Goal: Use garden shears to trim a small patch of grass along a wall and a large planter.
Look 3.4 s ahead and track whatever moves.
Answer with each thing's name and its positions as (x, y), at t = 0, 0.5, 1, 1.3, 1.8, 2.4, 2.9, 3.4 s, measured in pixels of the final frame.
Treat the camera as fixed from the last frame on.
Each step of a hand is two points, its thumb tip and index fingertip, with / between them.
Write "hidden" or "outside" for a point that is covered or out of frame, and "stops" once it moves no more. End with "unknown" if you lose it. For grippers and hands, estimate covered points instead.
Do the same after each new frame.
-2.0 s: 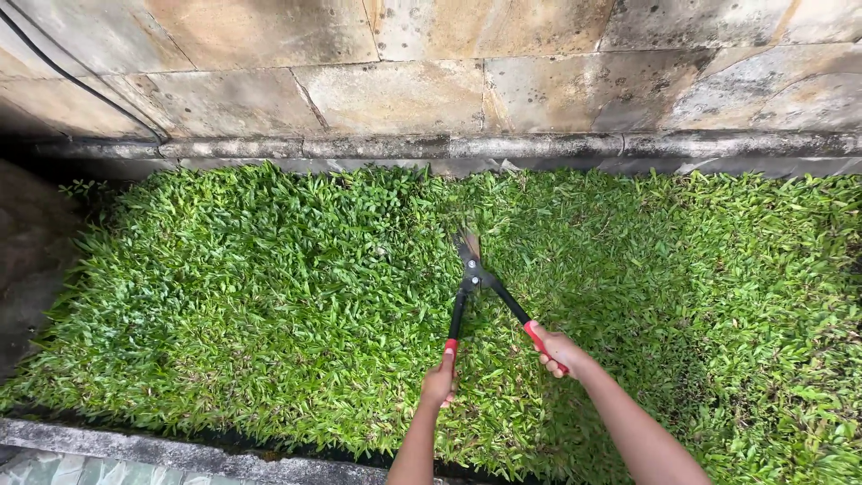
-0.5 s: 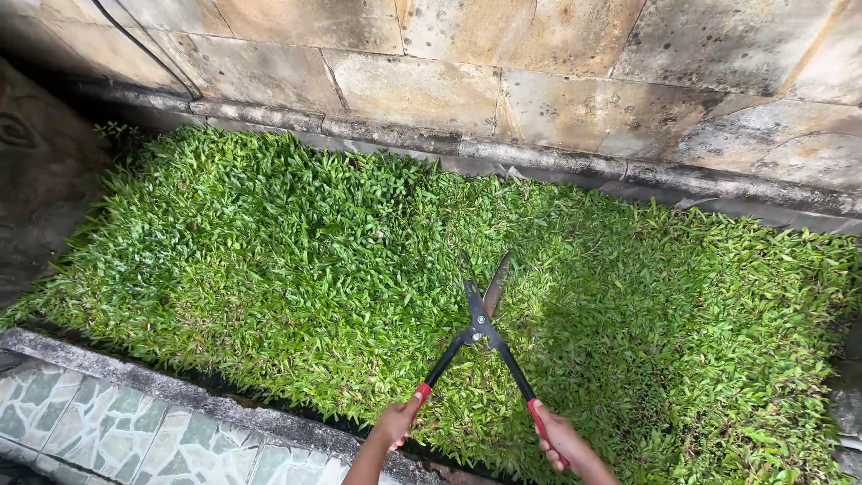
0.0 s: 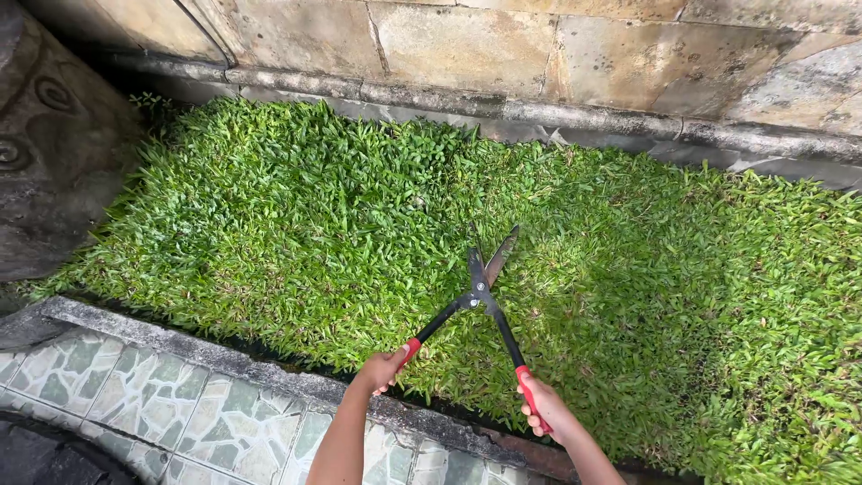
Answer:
garden shears with red and black handles: (478, 294) (491, 280) (491, 287) (490, 286) (483, 280) (461, 312) (470, 307) (475, 305)
left hand: (408, 347)/(398, 374) (431, 325)/(422, 354) (432, 337)/(422, 366) (430, 345)/(424, 371) (416, 341)/(414, 363) (385, 379)/(381, 405) (422, 390)/(421, 414) (432, 393)/(433, 416)
right hand: (525, 373)/(523, 392) (534, 352)/(535, 351) (528, 364)/(533, 370) (529, 362)/(537, 365) (526, 370)/(531, 359) (507, 417)/(502, 403) (488, 404)/(491, 390) (503, 405)/(497, 396)

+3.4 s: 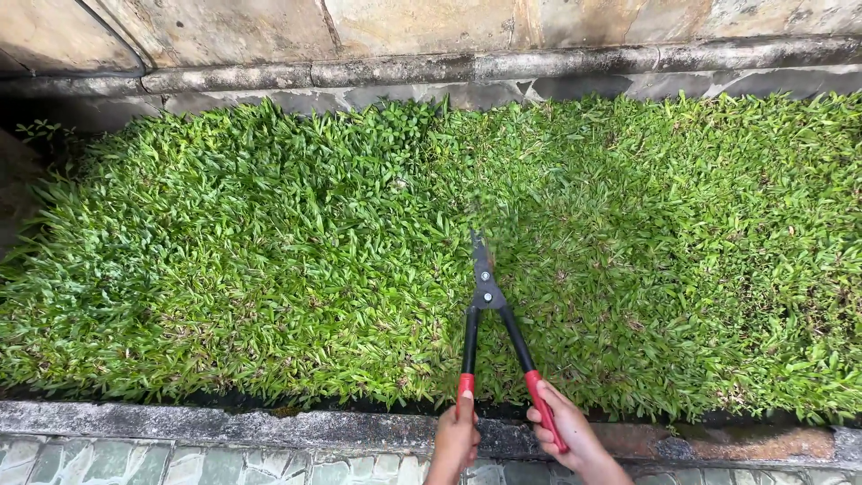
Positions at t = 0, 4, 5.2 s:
garden shears with red and black handles: (486, 287) (496, 298) (469, 298)
left hand: (462, 394)/(468, 420) (467, 410)/(479, 432) (440, 417)/(452, 437)
right hand: (545, 386)/(534, 380) (557, 407)/(542, 402) (542, 391)/(535, 381)

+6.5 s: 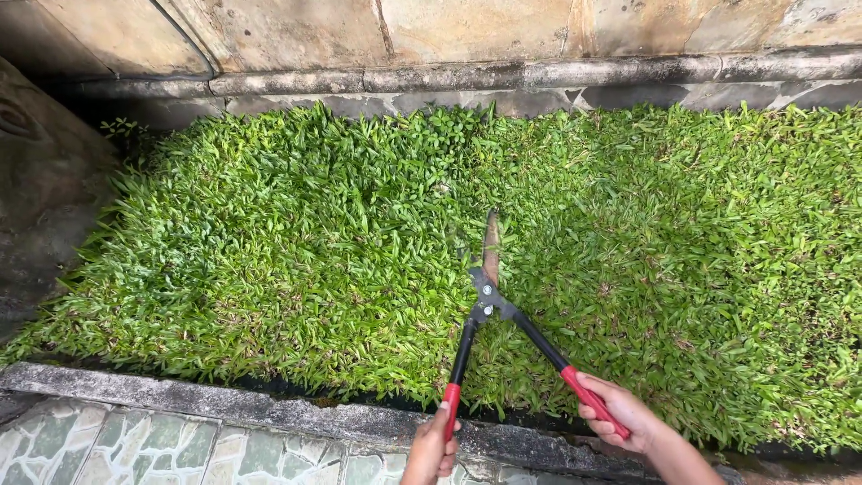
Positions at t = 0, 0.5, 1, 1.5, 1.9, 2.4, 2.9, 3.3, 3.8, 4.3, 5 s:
garden shears with red and black handles: (488, 299) (486, 309) (496, 309) (497, 302) (506, 330) (505, 314) (501, 303) (506, 296) (487, 341) (465, 315) (471, 295)
left hand: (448, 406)/(461, 427) (434, 411)/(445, 436) (437, 411)/(447, 437) (435, 415)/(446, 439) (433, 429)/(442, 458) (465, 425)/(475, 449) (473, 413)/(486, 438) (486, 398)/(499, 419) (411, 442)/(419, 469) (460, 433)/(476, 456) (422, 397)/(435, 421)
right hand: (579, 374)/(565, 374) (590, 378)/(575, 379) (597, 382)/(587, 381) (606, 382)/(594, 376) (617, 419)/(602, 418) (591, 404)/(578, 403) (580, 391)/(568, 388) (567, 384)/(556, 381) (599, 419)/(587, 414) (540, 399)/(532, 395) (565, 360)/(552, 359)

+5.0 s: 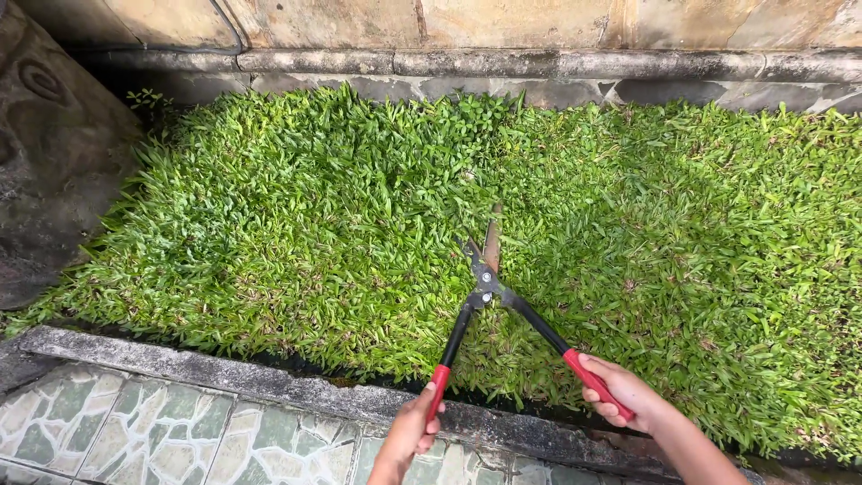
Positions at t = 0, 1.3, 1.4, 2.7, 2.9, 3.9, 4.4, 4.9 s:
garden shears with red and black handles: (486, 287) (465, 307) (465, 306) (442, 263) (440, 260) (435, 250) (438, 245) (447, 265)
left hand: (433, 386)/(444, 411) (396, 407)/(410, 433) (399, 408)/(411, 433) (427, 355)/(440, 372) (431, 351)/(446, 369) (410, 324)/(421, 348) (426, 331)/(437, 353) (424, 345)/(428, 374)
right hand: (580, 357)/(566, 355) (572, 366)/(562, 375) (572, 367)/(561, 379) (516, 323)/(503, 330) (507, 320)/(495, 326) (489, 311)/(482, 327) (484, 314)/(482, 312) (479, 334)/(472, 355)

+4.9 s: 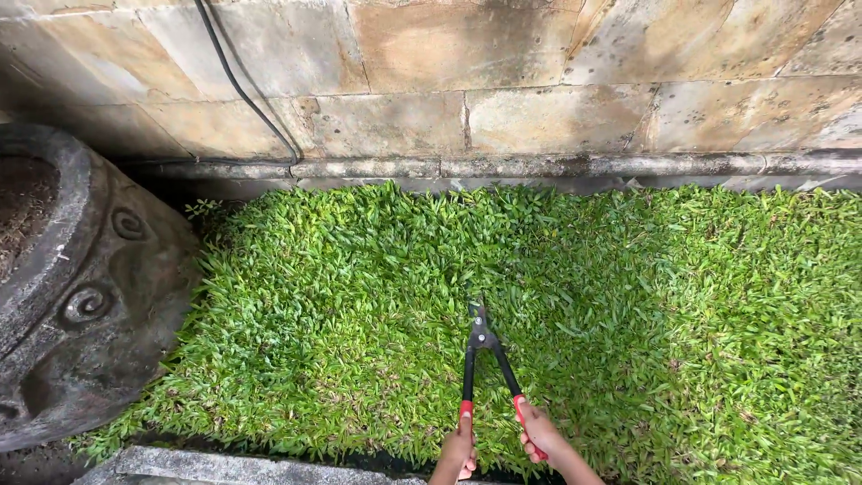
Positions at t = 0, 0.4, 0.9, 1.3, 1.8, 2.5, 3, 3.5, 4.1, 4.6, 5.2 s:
garden shears with red and black handles: (480, 330) (482, 332) (475, 324) (485, 318) (489, 330) (491, 301) (490, 302) (486, 301) stops
left hand: (468, 412)/(476, 439) (470, 413)/(477, 444) (470, 403)/(473, 437) (465, 405)/(467, 434) (429, 410)/(430, 436) (449, 378)/(451, 402) (441, 374)/(444, 400) (449, 380)/(453, 406) (453, 374)/(459, 398) (442, 362)/(444, 389) (453, 379)/(457, 403)
right hand: (521, 398)/(516, 418) (522, 396)/(523, 421) (515, 386)/(517, 413) (544, 379)/(549, 404) (575, 389)/(574, 411) (569, 352)/(571, 376) (568, 350)/(570, 371) (561, 355)/(560, 375) (535, 356)/(536, 382) (554, 341)/(564, 365) (547, 352)/(557, 375)

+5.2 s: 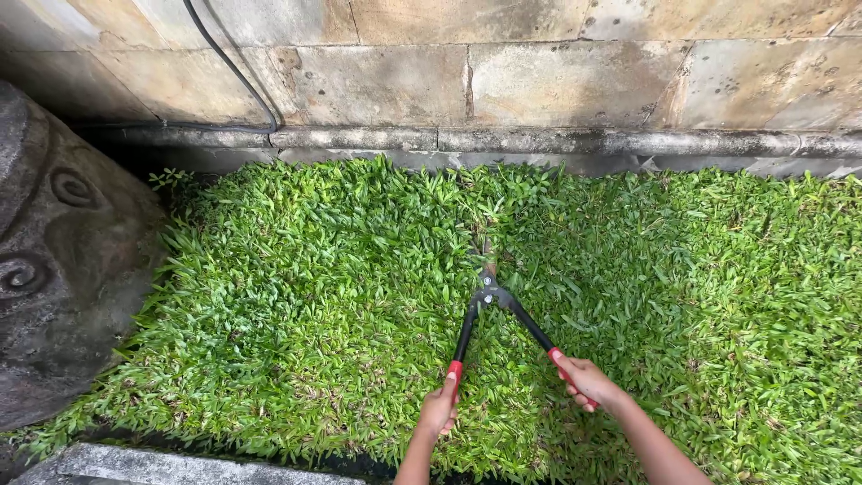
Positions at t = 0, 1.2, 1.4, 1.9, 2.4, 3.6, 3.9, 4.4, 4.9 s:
garden shears with red and black handles: (488, 290) (526, 303) (530, 304) (529, 285) (526, 268) (503, 264) (525, 283) (519, 263) (537, 265)
left hand: (451, 376)/(455, 402) (495, 385)/(499, 413) (472, 373)/(470, 403) (473, 353)/(473, 380) (464, 332)/(465, 359) (491, 362)/(504, 388) (459, 338)/(453, 366) (481, 343)/(483, 372) (483, 323)/(482, 351)
right hand: (555, 353)/(565, 378) (581, 382)/(577, 410) (610, 373)/(612, 402) (602, 348)/(603, 377) (604, 328)/(608, 355) (564, 336)/(569, 358) (600, 352)/(600, 378) (583, 333)/(580, 358) (595, 330)/(589, 354)

